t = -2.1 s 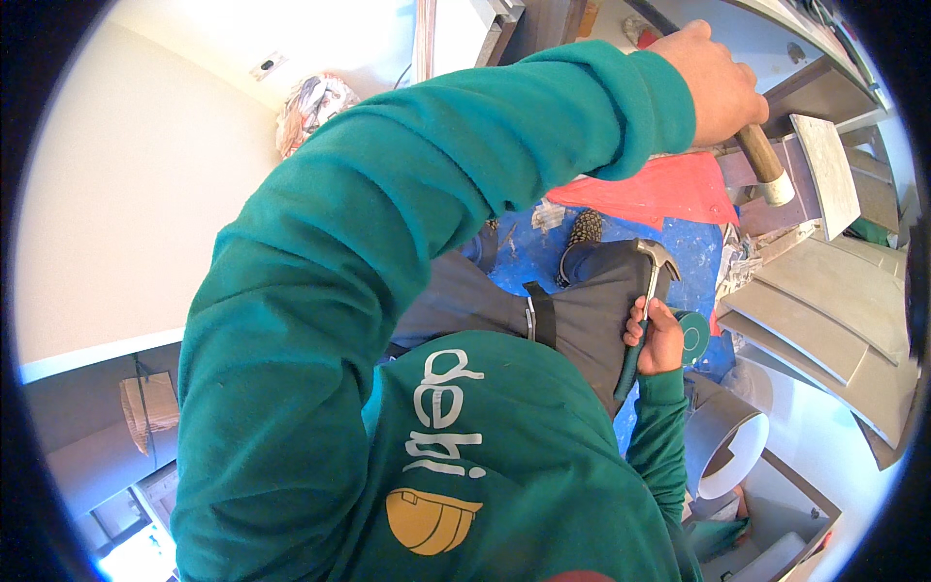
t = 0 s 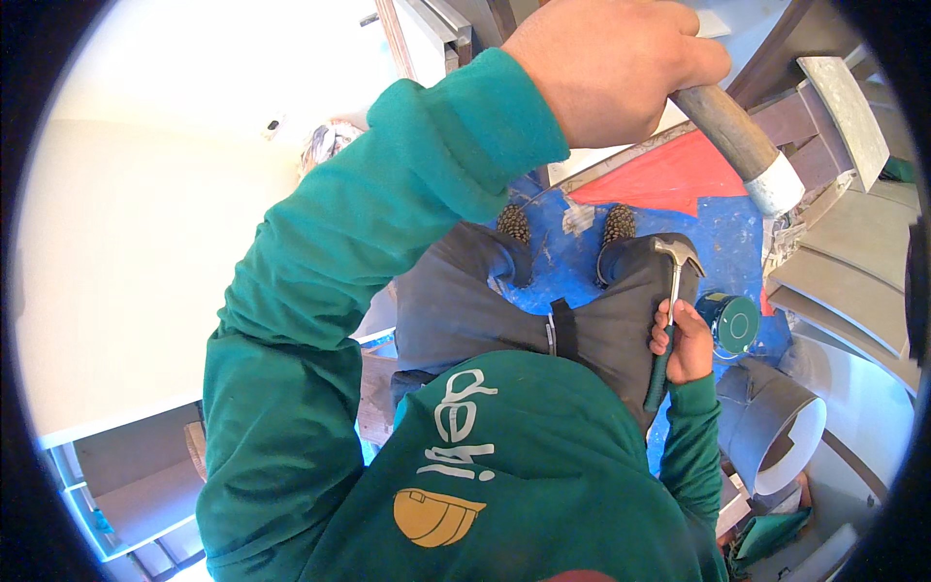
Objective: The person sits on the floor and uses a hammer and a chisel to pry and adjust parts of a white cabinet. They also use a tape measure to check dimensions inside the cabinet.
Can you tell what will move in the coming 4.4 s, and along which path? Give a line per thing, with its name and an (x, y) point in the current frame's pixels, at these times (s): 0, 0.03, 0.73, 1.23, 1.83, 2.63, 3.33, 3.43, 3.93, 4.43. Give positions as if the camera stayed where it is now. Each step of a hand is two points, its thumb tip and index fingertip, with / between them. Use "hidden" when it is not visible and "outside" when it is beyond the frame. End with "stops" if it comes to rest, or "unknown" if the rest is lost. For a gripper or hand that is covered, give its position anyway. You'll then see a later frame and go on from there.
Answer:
wooden-handled chisel with white cap: (701, 102) (701, 102) (454, 231) (411, 277) (413, 275) (423, 274) stops
claw hammer with green grip: (671, 313) (671, 313) (662, 288) (630, 261) (634, 253) (627, 257) (684, 281) (687, 282) (681, 271) (678, 269)
left hand: (682, 76)/(688, 73) (681, 74)/(687, 72) (448, 238)/(458, 217) (419, 286)/(407, 274) (423, 282)/(414, 268) (431, 278)/(423, 265) (433, 281)/(427, 263) (431, 280)/(425, 262) stops
right hand: (683, 300)/(666, 307) (683, 300)/(666, 307) (666, 268)/(660, 277) (622, 254)/(625, 250) (626, 255)/(628, 249) (620, 253)/(621, 249) (689, 257)/(685, 273) (693, 256)/(686, 273) (683, 247)/(677, 264) (679, 245)/(673, 262)

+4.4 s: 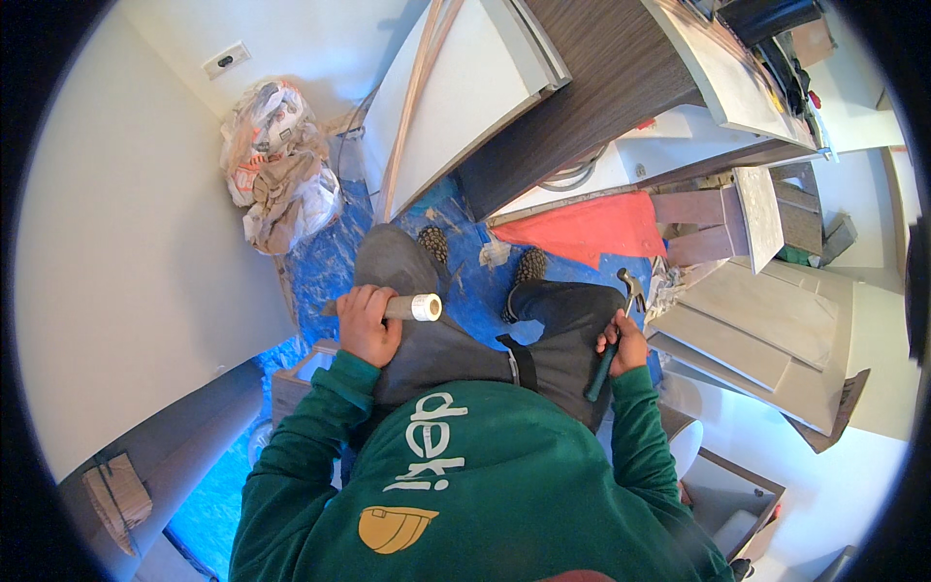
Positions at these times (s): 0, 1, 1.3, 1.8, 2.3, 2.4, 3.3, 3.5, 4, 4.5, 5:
wooden-handled chisel with white cap: (393, 307) (571, 301) (575, 293) (569, 289) (569, 287) (569, 286) (562, 288) stops
left hand: (394, 315)/(393, 295) (570, 309)/(581, 301) (605, 247)/(632, 217) (646, 143)/(650, 64) (649, 142)/(647, 66) (648, 141)/(646, 67) (666, 93)/(653, 75) (663, 91)/(652, 74) (671, 137)/(670, 89) (682, 142)/(665, 84) (687, 147)/(670, 85)
right hand: (622, 310)/(614, 322) (613, 327)/(583, 309) (612, 331)/(590, 310) (604, 325)/(582, 306) stops

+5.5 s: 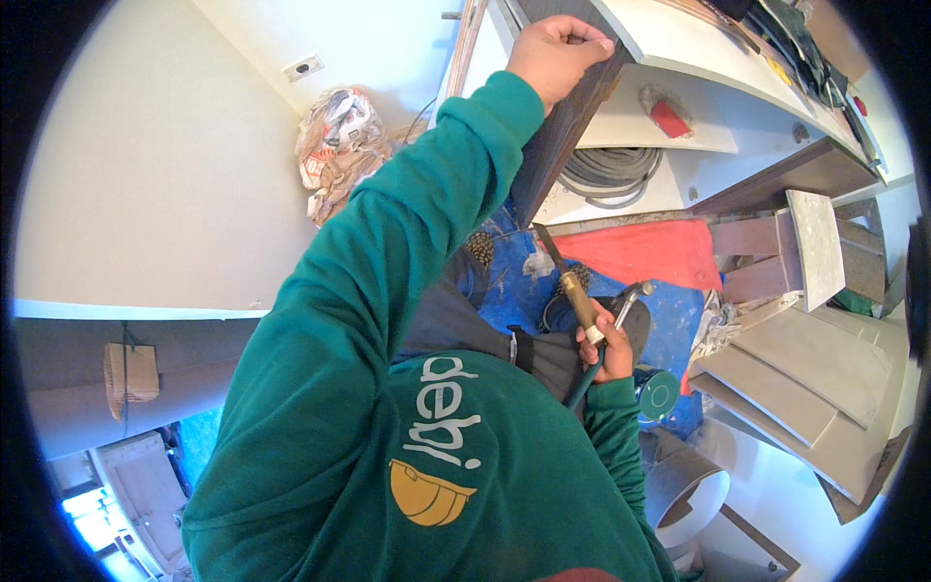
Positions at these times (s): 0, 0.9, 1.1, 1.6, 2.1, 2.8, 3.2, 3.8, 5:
left hand: (614, 47)/(605, 46) (580, 147)/(581, 116) (585, 142)/(576, 100) (614, 98)/(570, 29) (586, 106)/(553, 34) (563, 166)/(581, 157) (548, 176)/(548, 168) (546, 174)/(542, 164) (569, 201)/(569, 176)

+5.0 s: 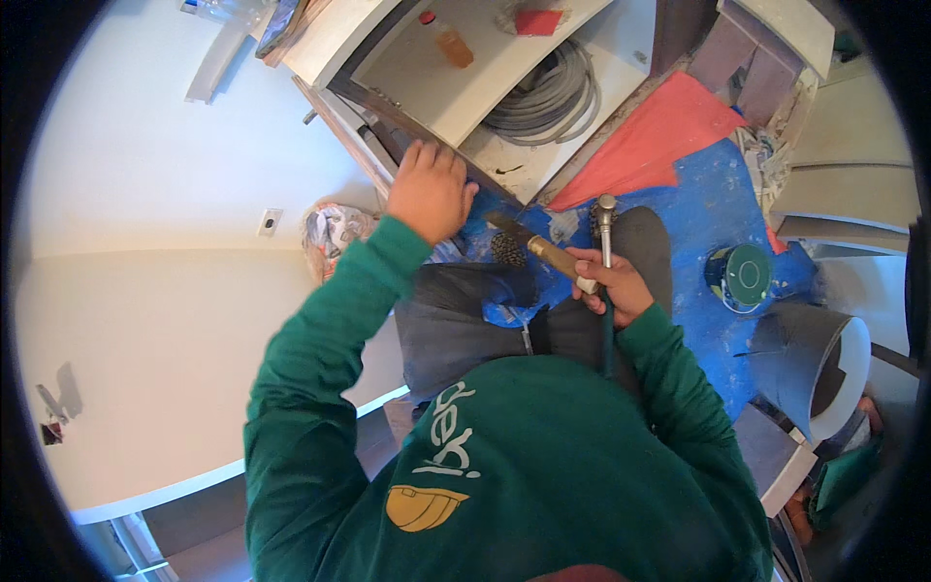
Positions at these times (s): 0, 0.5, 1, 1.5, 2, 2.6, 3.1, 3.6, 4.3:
wooden-handled chisel with white cap: (540, 246) (542, 248) (539, 247) (553, 233) (554, 231) (555, 232) (553, 234) (555, 238) (534, 247)
left hand: (471, 188)/(455, 167) (448, 147)/(439, 147) (444, 132)/(436, 131) (446, 138)/(442, 137) (446, 128)/(442, 128) (446, 140)/(446, 137) (445, 199)/(440, 201) (460, 243)/(469, 267) (496, 292)/(497, 298)
right hand: (582, 263)/(569, 255) (583, 262)/(569, 255) (582, 262)/(570, 254) (598, 254)/(583, 241) (600, 255)/(585, 240) (599, 255)/(585, 241) (597, 254)/(583, 241) (594, 254)/(584, 240) (584, 284)/(576, 254)

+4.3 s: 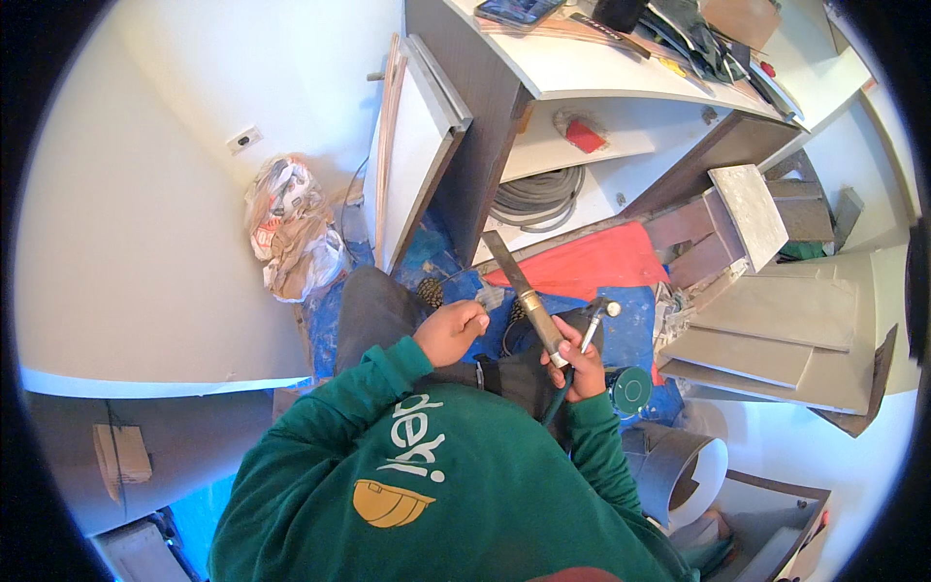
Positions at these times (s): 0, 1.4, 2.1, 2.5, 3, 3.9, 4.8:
wooden-handled chisel with white cap: (529, 301) (561, 295) (614, 280) (674, 202) (598, 219) (615, 197) (612, 199)
claw hammer with green grip: (580, 354) (623, 363) (579, 386) (587, 367) stops
left hand: (485, 323)/(478, 329) (543, 291)/(559, 281) (583, 261)/(619, 253) (645, 185)/(673, 181) (579, 210)/(599, 208) (596, 187)/(607, 188) (589, 193)/(605, 197)
right hand: (564, 343)/(553, 321) (597, 351)/(599, 320) (596, 348)/(573, 340) (600, 340)/(575, 333) stops

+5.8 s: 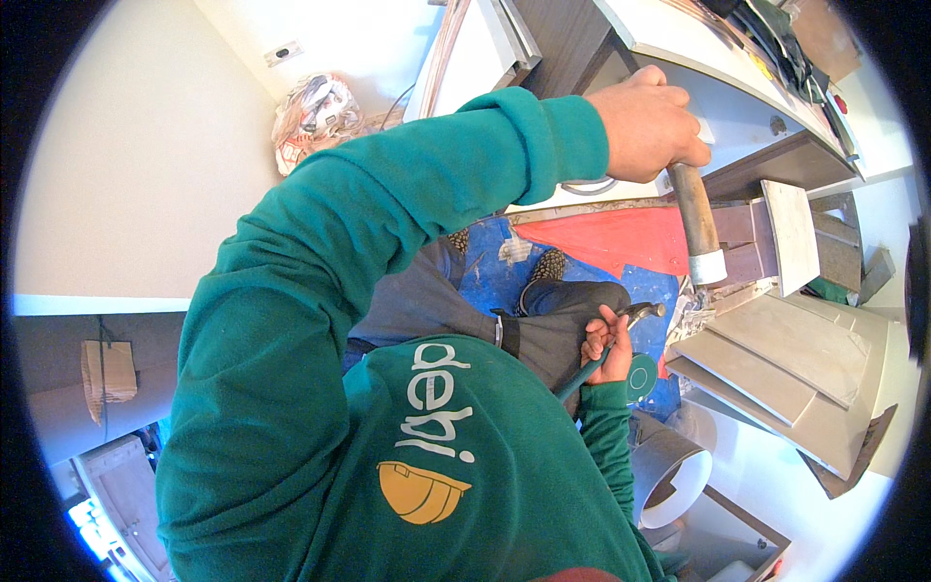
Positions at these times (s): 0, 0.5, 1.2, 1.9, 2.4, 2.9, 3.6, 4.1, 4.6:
wooden-handled chisel with white cap: (681, 167) (682, 164) (682, 162) (667, 162) (658, 167) (707, 264) (717, 143) (715, 36) (724, 63)
claw hammer with green grip: (608, 346) (609, 346) (608, 345) (608, 343) (606, 344) (589, 354) (600, 343) stops
left hand: (654, 155)/(678, 165) (656, 152)/(680, 160) (653, 149)/(676, 158) (637, 147)/(673, 154) (634, 156)/(667, 162) (679, 256)/(720, 255) (712, 152)/(758, 149) (721, 63)/(749, 46) (727, 88)/(754, 74)

